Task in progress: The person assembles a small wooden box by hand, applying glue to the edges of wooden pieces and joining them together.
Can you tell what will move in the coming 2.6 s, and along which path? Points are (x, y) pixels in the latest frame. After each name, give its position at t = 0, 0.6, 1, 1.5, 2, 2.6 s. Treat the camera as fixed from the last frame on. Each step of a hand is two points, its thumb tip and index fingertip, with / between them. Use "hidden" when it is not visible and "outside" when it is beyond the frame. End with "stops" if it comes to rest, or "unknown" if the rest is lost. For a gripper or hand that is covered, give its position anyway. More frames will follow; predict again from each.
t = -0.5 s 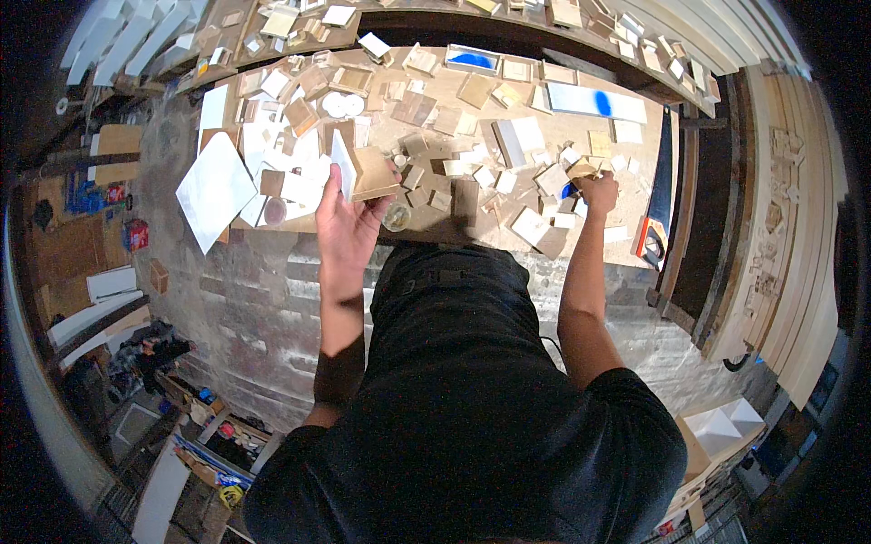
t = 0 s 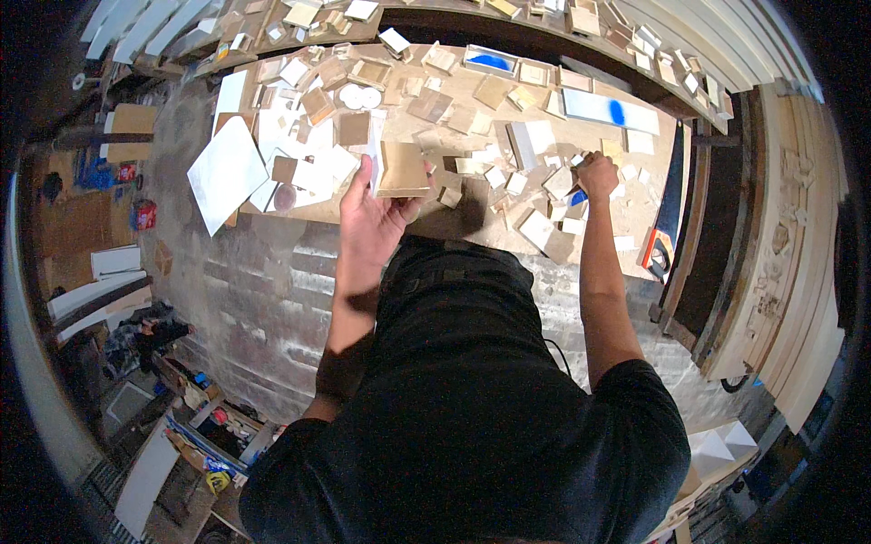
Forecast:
partly assembled wooden box: (399, 167) (410, 173) (331, 211) (338, 240) (301, 225) (229, 191)
small pale wooden piece: (577, 160) (577, 160) (577, 160) (577, 166) (572, 170) (384, 162)
left hand: (359, 157)/(409, 153) (372, 159)/(428, 160) (301, 210)/(339, 194) (307, 245)/(338, 222) (276, 234)/(299, 212) (209, 198)/(232, 180)
right hand: (586, 163)/(592, 160) (583, 175)/(585, 164) (579, 175)/(586, 167) (583, 177)/(588, 169) (557, 163)/(567, 159) (376, 175)/(391, 147)

